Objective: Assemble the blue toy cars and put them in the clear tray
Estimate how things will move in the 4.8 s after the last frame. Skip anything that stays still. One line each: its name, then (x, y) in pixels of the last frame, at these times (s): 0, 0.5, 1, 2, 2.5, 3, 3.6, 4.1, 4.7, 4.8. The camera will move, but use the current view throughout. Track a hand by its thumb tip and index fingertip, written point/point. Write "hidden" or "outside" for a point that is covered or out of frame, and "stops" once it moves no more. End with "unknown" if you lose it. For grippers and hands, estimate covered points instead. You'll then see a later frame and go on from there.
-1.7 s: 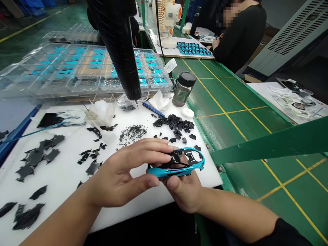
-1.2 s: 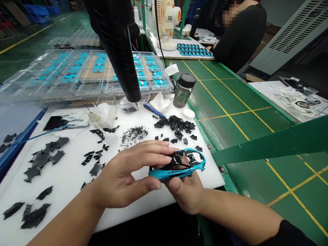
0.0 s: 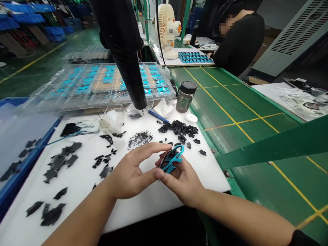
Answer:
blue toy car body shell: (172, 159) (163, 159) (163, 160) (158, 153) (151, 163) (148, 167) (152, 170) (151, 171) (153, 168) (152, 169)
left hand: (162, 174)/(170, 148) (152, 161)/(162, 139) (150, 161)/(159, 139) (156, 150)/(150, 140) (146, 135)/(139, 149) (71, 189)/(81, 193) (85, 207)/(88, 203) (81, 206)/(85, 202) outside/(7, 240) outside/(10, 242)
right hand: (160, 174)/(161, 161) (157, 172)/(164, 155) (157, 175)/(165, 155) (161, 167)/(161, 151) (159, 152)/(137, 168) (151, 156)/(136, 166) (155, 156)/(137, 171) (156, 155)/(136, 169) (156, 155)/(146, 162) (155, 157)/(147, 163)

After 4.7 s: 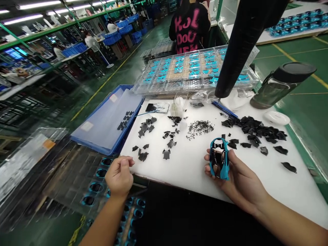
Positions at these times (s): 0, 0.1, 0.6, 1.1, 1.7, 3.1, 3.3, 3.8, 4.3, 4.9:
blue toy car body shell: (219, 159) (219, 158) (219, 162) (216, 159) (215, 162) (199, 166) (204, 168) (210, 168) (212, 171) (221, 176)
small black plastic window piece: hidden hidden hidden hidden (143, 156) (186, 155) (198, 157) (203, 157) (208, 156) (217, 160)
white glue squeeze bottle: (182, 128) (182, 128) (182, 128) (182, 128) (182, 128) (182, 128) (182, 128) (182, 128) (182, 128) (169, 126)
left hand: (126, 160)/(131, 159) (127, 162)/(132, 161) (159, 165)/(162, 163) (154, 163)/(157, 162) (140, 157)/(140, 154) (182, 158)/(183, 155) (195, 158)/(197, 158) (204, 156)/(202, 157) (202, 153)/(201, 152) (179, 129)/(171, 120)
right hand: (226, 147)/(211, 150) (226, 149)/(212, 151) (206, 168)/(214, 160) (206, 165)/(214, 158) (208, 159)/(209, 154) (192, 165)/(196, 153) (196, 167)/(198, 154) (203, 169)/(203, 155) (206, 167)/(205, 159) (217, 156)/(208, 158)

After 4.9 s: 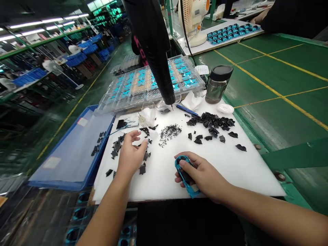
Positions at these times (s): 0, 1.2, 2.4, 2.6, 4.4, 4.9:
white glue squeeze bottle: (139, 139) (157, 156) (160, 157) (160, 157) (154, 159) hidden
left hand: (147, 139)/(139, 132) (163, 161)/(162, 150) (168, 163)/(167, 152) (167, 162)/(166, 151) (162, 163)/(159, 153) unknown

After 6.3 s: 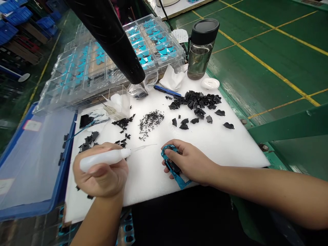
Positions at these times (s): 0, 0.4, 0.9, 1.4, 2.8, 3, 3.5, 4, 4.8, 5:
white glue squeeze bottle: (104, 159) (104, 159) (99, 153) (81, 139) (129, 140) (130, 140) (126, 141) (118, 140) (51, 107) (55, 106)
left hand: (100, 168)/(110, 151) (100, 167)/(111, 151) (94, 157)/(100, 147) (93, 133)/(79, 130) (149, 128)/(149, 129) (151, 129)/(150, 129) (144, 128)/(144, 129) (133, 125)/(133, 125) (64, 91)/(66, 91) (68, 93)/(70, 92)

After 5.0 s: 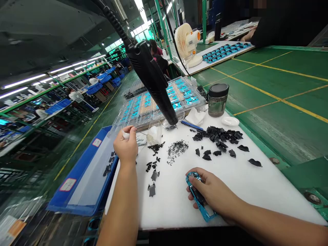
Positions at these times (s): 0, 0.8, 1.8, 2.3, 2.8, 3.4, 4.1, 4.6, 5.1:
white glue squeeze bottle: (126, 135) (137, 151) (159, 160) (155, 158) (123, 139) (125, 134) (149, 146) (161, 147) (163, 149)
thin metal applicator rod: hidden (162, 152) (181, 167) (178, 166) hidden hidden hidden hidden hidden
left hand: (134, 128)/(133, 127) (149, 141)/(148, 140) (173, 154)/(173, 153) (166, 151)/(165, 149) (130, 130)/(128, 128) (129, 131)/(127, 131) (151, 145)/(149, 149) (166, 150)/(161, 148) (167, 158)/(166, 153)

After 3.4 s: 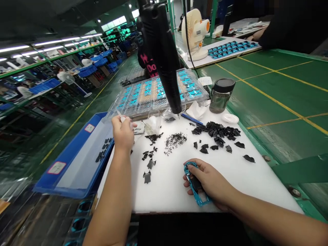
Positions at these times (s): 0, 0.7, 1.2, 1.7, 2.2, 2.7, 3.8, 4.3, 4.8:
blue toy car body shell: (196, 183) (197, 183) (197, 183) (195, 180) (194, 176) stops
white glue squeeze bottle: (124, 120) (147, 135) (159, 137) (162, 139) (165, 142) stops
left hand: (129, 117)/(126, 117) (150, 134)/(148, 138) (164, 141)/(160, 138) (167, 147)/(167, 142) (177, 152)/(181, 151) (182, 161)/(191, 157) (183, 167)/(192, 159) stops
right hand: (187, 164)/(185, 168) (186, 164)/(185, 168) (187, 163)/(185, 169) (186, 162)/(185, 164) (187, 163)/(186, 163) (188, 161)/(185, 160) (188, 162)/(186, 165) stops

